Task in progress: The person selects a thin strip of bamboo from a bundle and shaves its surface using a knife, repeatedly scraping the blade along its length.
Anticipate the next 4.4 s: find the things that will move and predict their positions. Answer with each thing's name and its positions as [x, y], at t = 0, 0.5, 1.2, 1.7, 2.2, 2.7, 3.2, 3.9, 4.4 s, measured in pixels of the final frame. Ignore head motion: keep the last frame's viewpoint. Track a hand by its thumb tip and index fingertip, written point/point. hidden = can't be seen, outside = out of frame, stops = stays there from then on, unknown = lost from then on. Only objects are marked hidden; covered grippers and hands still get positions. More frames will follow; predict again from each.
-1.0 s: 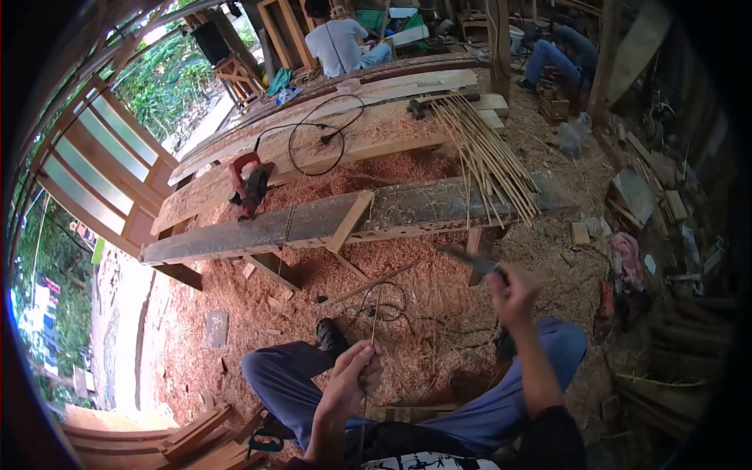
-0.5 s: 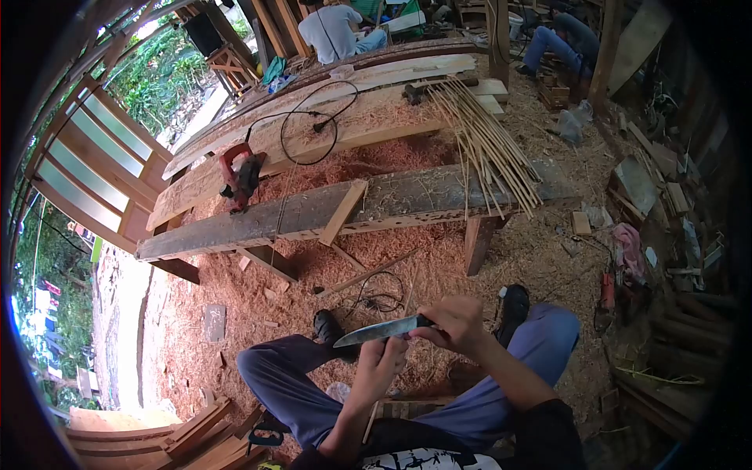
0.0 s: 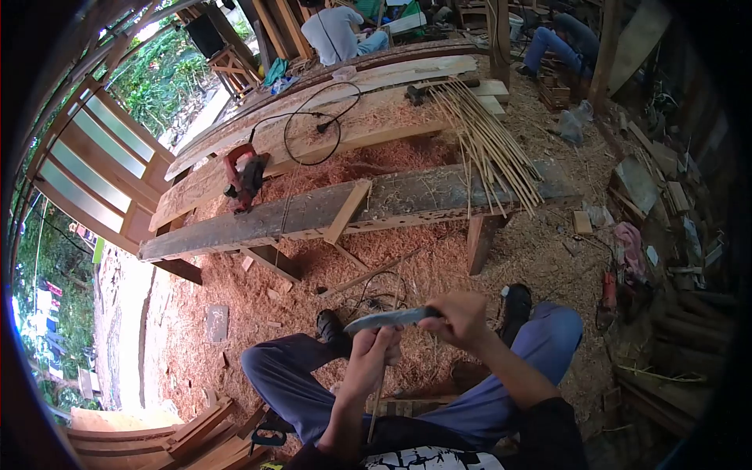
knife with black handle: [405, 316] [418, 317] [422, 328] [452, 300] [427, 315] [411, 320] [433, 305] [390, 339] [407, 321]
thin bamboo strip: [384, 362] [393, 361] [407, 354] [383, 359] [402, 360] [392, 358] [396, 354] [368, 377] [359, 386]
left hand: [387, 323]/[398, 328] [394, 326]/[401, 337] [413, 331]/[419, 345] [386, 331]/[395, 341] [402, 329]/[410, 342] [391, 328]/[406, 335] [404, 324]/[413, 332] [377, 340]/[387, 342] [369, 347]/[383, 348]
right hand: [420, 322]/[434, 306] [441, 311]/[456, 293] [434, 332]/[445, 315] [464, 303]/[473, 291] [453, 304]/[464, 289] [426, 324]/[437, 306] [439, 314]/[454, 293] [402, 346]/[420, 322] [431, 315]/[454, 297]

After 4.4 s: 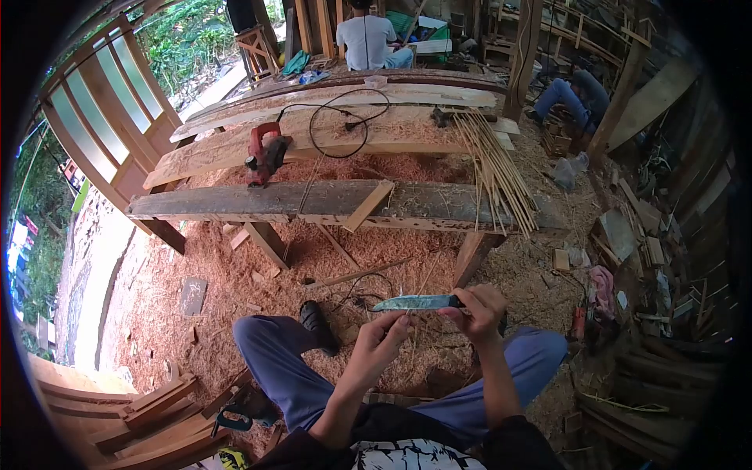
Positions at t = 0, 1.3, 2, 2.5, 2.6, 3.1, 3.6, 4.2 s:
knife with black handle: [429, 302] [502, 222] [428, 302] [452, 273] [495, 239] [420, 305] [465, 265] [429, 304]
thin bamboo strip: [383, 356] [416, 338] [419, 342] [405, 343] [396, 349] [410, 343] [410, 342] [413, 351]
left hand: [400, 318]/[408, 322] [416, 310]/[418, 314] [424, 307]/[428, 315] [407, 308]/[413, 316] [396, 312]/[402, 320] [410, 301]/[416, 305] [412, 311]/[420, 315] [418, 313]/[423, 321]
right hand: [454, 296]/[469, 287] [504, 235]/[508, 239] [440, 307]/[452, 289] [469, 268]/[478, 263] [489, 243]/[495, 248] [432, 308]/[443, 291] [478, 266]/[480, 265] [439, 309]/[451, 294]

